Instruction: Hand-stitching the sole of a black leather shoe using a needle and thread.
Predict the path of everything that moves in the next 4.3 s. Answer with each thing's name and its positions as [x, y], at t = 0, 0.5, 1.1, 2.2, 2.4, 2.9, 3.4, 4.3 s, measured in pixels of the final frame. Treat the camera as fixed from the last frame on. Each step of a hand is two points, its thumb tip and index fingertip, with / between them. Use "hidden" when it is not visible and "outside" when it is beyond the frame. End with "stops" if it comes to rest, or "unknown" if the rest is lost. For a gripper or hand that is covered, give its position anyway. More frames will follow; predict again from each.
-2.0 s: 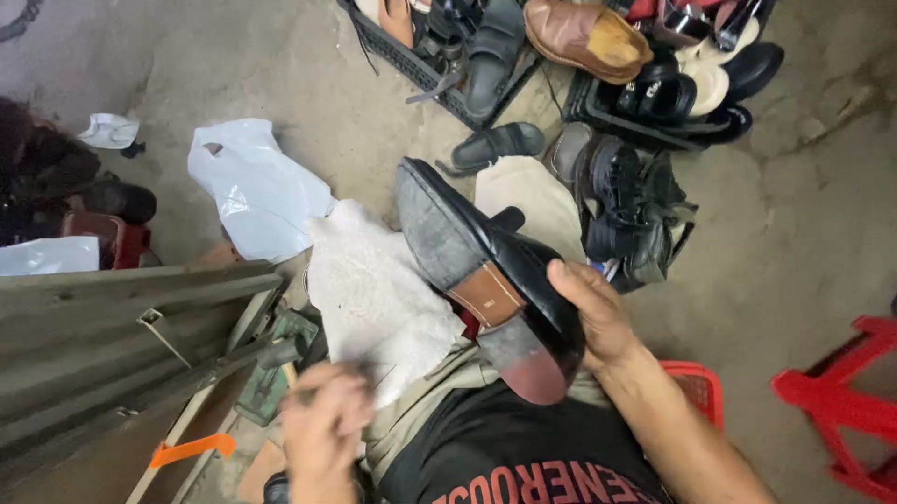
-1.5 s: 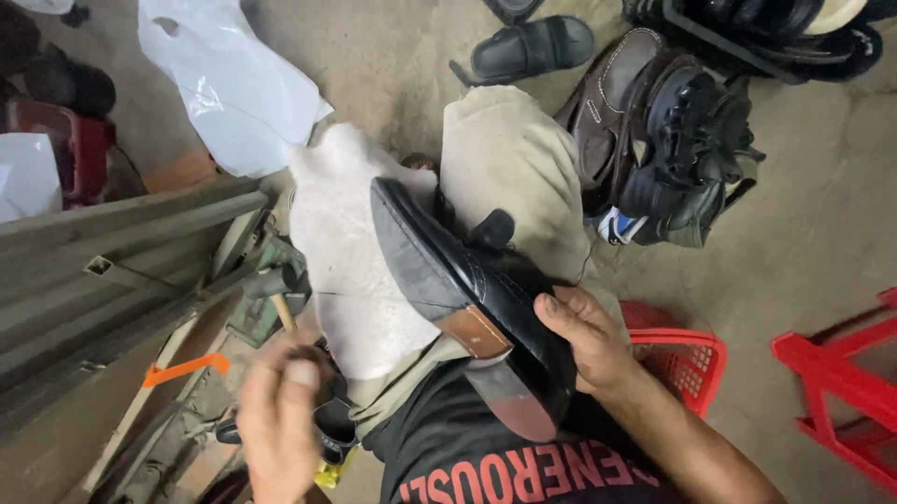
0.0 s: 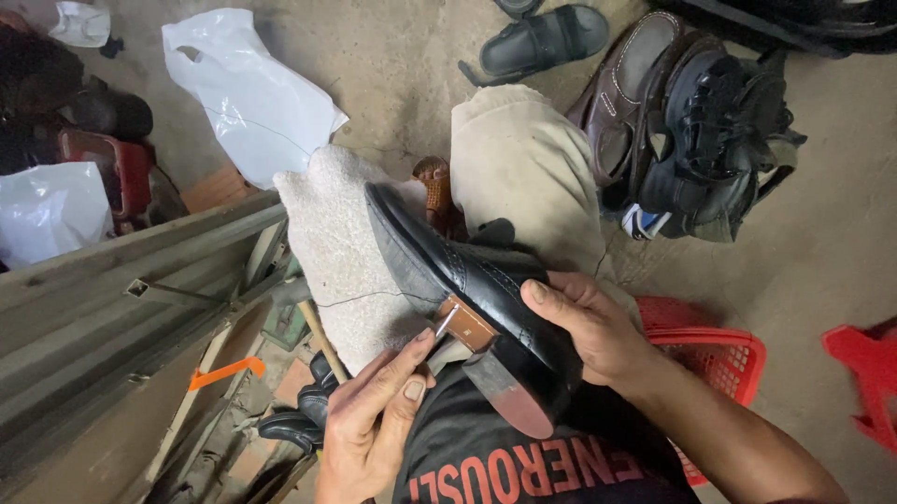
black leather brogue shoe: [476, 305] [490, 305] [497, 301] [487, 277] [490, 276] [479, 276] [425, 320] [431, 310]
wooden-handled stitching awl: [437, 329] [438, 336] [450, 308] [459, 304] [462, 303] [423, 310] hidden hidden
left hand: [416, 387]/[426, 335] [423, 373]/[435, 338] [435, 344]/[449, 304] [441, 315]/[463, 290] [451, 314]/[463, 296] [431, 328]/[432, 306] [380, 348]/[376, 328] [370, 320]/[369, 305]
right hand: [527, 287]/[502, 306] [491, 347]/[500, 354] [488, 342]/[528, 365] [487, 316]/[501, 312] [485, 320]/[518, 327] [460, 348]/[504, 351] [522, 357]/[510, 295] [498, 342]/[495, 342]

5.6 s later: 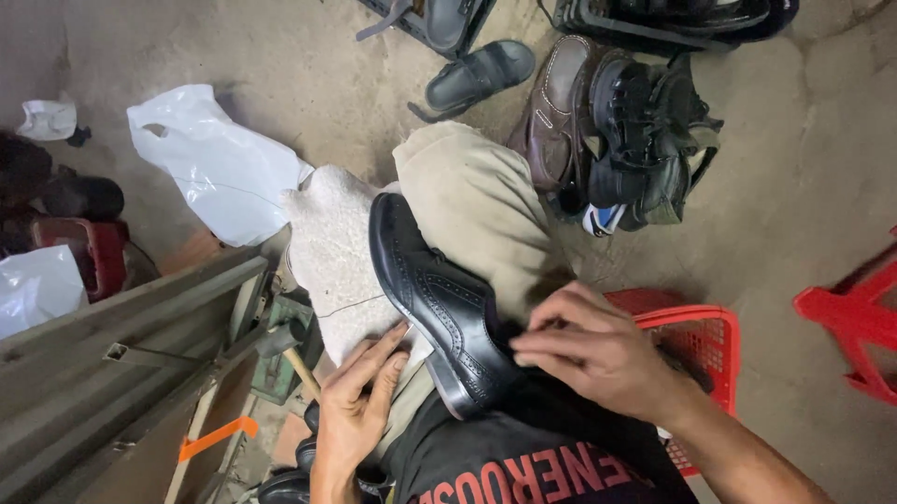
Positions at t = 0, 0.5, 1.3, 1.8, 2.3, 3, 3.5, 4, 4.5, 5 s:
black leather brogue shoe: [442, 308] [442, 303] [450, 301] [424, 289] [432, 297] [434, 295] [434, 294] [445, 293] stops
wooden-handled stitching awl: [399, 333] [402, 332] [387, 344] [391, 331] [393, 325] [376, 337] [341, 369] [360, 354] [347, 381] [344, 398]
black stitching thread: [353, 304] [353, 304] [353, 304] [353, 304] [353, 304] [353, 304] [386, 333] [386, 324] [378, 335] [378, 318]
right hand: [518, 361]/[510, 340] [483, 337]/[503, 354] [483, 325]/[483, 335] [469, 328]/[480, 335] [490, 330]/[486, 328] [468, 318]/[465, 335] [489, 317]/[488, 328] [504, 316]/[517, 333] [531, 310]/[522, 318] [521, 297]/[523, 311]

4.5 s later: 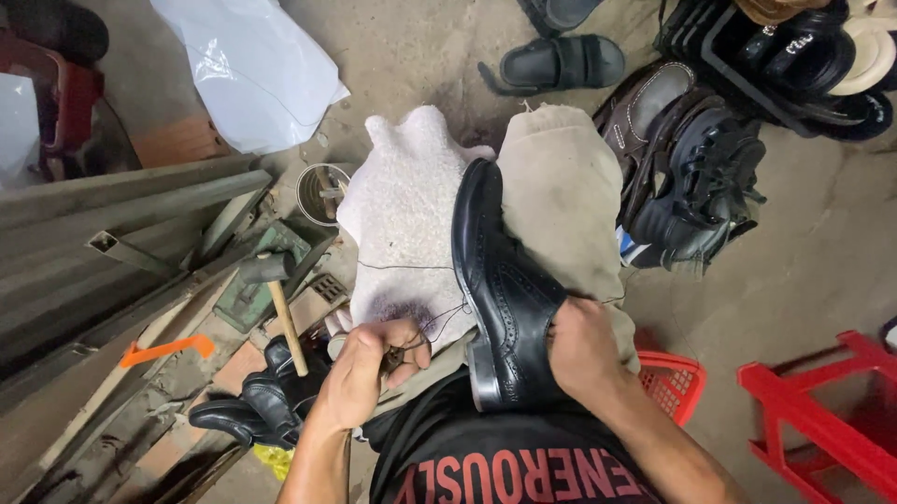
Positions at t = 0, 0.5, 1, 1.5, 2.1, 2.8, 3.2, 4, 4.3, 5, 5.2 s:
black leather brogue shoe: [505, 291] [505, 288] [509, 291] [501, 297] [512, 304] [508, 291] [507, 294] [505, 308] [509, 298] [567, 304] [688, 348]
wooden-handled stitching awl: [392, 358] [379, 372] [404, 343] [355, 480] [448, 349] [420, 343] [397, 355] [443, 333] [459, 329] [503, 427] [521, 469]
black stitching thread: [437, 319] [435, 298] [452, 294] [432, 277] [443, 270] [430, 269] [439, 289] [460, 333] [455, 343] [543, 385] [580, 403]
left hand: [362, 332]/[424, 372] [353, 346]/[415, 387] [438, 333]/[452, 332] [387, 455]/[357, 487] [455, 355]/[440, 368] [447, 326]/[440, 335] [430, 363]/[430, 362] [452, 334]/[458, 317] [452, 336]/[467, 345] [492, 394]/[530, 377] [537, 443]/[551, 429]
right hand: [566, 328]/[554, 332] [562, 313]/[563, 328] [578, 283]/[567, 270] [558, 341]/[566, 301] [705, 369]/[696, 353] [559, 339]/[556, 337] [558, 334]/[555, 343] [577, 330]/[561, 324] [552, 333]/[559, 366] [591, 371]/[601, 385] [744, 402]/[731, 401]

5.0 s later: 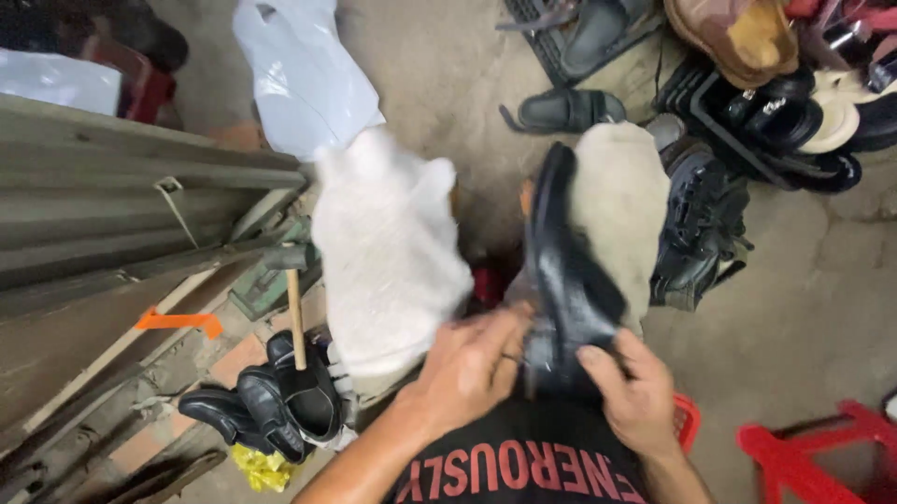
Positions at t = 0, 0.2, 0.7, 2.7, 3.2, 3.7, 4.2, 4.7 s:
black leather brogue shoe: [568, 273] [674, 314] [676, 374] hidden hidden hidden [472, 232] [539, 219]
wooden-handled stitching awl: [502, 374] [516, 407] [498, 436] hidden hidden hidden hidden hidden
black stitching thread: [543, 344] [577, 363] [458, 366] hidden hidden hidden hidden [454, 224]
left hand: [495, 341]/[531, 323] [533, 384]/[546, 371] [521, 420]/[539, 401] unknown
right hand: [586, 350]/[595, 366] [728, 384]/[716, 384] [765, 462]/[730, 404] [464, 125]/[470, 104] [645, 133]/[645, 127] outside [503, 308]/[492, 296] [594, 250]/[575, 244]

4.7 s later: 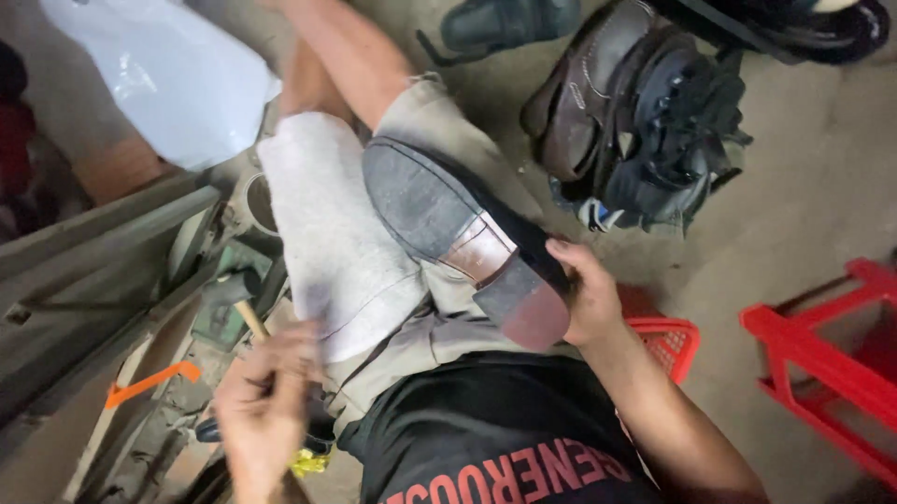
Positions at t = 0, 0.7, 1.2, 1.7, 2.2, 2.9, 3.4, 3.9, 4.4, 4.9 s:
black leather brogue shoe: [469, 241] [457, 256] [452, 259] [429, 280] [425, 261] [427, 257] [407, 296] [428, 304] [441, 304] [429, 305]
wooden-handled stitching awl: hidden [448, 278] [440, 279] [406, 321] [420, 310] [423, 306] [346, 323] [379, 335] [402, 336] [381, 337]
left hand: [310, 355]/[309, 354] [433, 321]/[437, 276] [425, 321]/[431, 279] [385, 359]/[394, 318] [404, 344]/[415, 301] [414, 328]/[427, 295] [343, 341]/[351, 312] [376, 355]/[386, 329] [396, 357]/[406, 329] [383, 362]/[390, 334]
right hand: [549, 246]/[525, 243] [517, 267]/[497, 256] [503, 274]/[481, 265] [435, 343]/[451, 323] [441, 312]/[441, 284] [442, 313]/[440, 286] [489, 333]/[472, 286] [532, 348]/[527, 331] [518, 353]/[507, 347] [528, 341]/[511, 329]

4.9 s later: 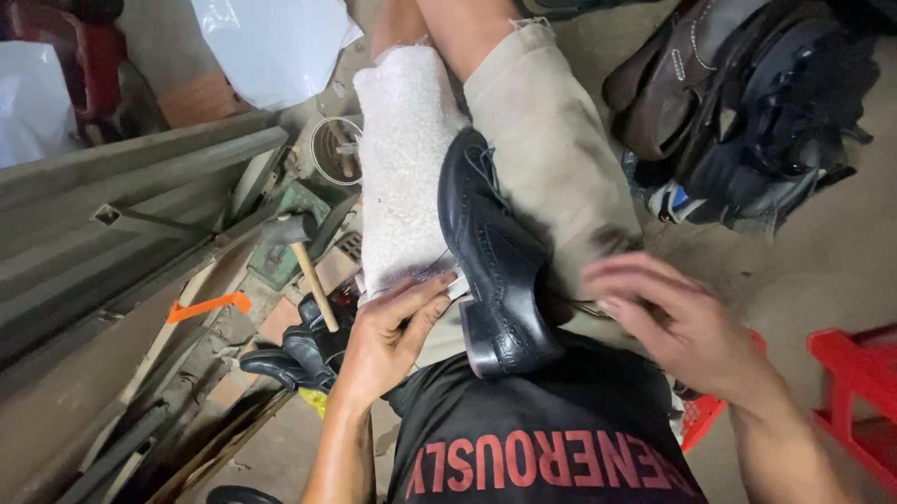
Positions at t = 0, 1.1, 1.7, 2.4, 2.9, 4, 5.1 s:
wooden-handled stitching awl: [442, 286] [412, 312] [446, 281] [446, 281] [459, 283] [405, 314] [420, 326]
black stitching thread: [413, 273] [404, 270] [397, 241] [397, 241] [397, 241] [415, 266] [401, 290]
left hand: [443, 309]/[454, 282] [342, 200]/[353, 206] [447, 291]/[457, 266] [435, 280]/[449, 288] [424, 304]/[454, 270] [397, 301]/[384, 334] [444, 327]/[442, 342]
right hand: [602, 310]/[582, 296] [572, 311]/[563, 299] [544, 281]/[541, 298] [510, 286]/[509, 290] [543, 298]/[547, 308] [601, 321]/[584, 306] [492, 315]/[525, 231]

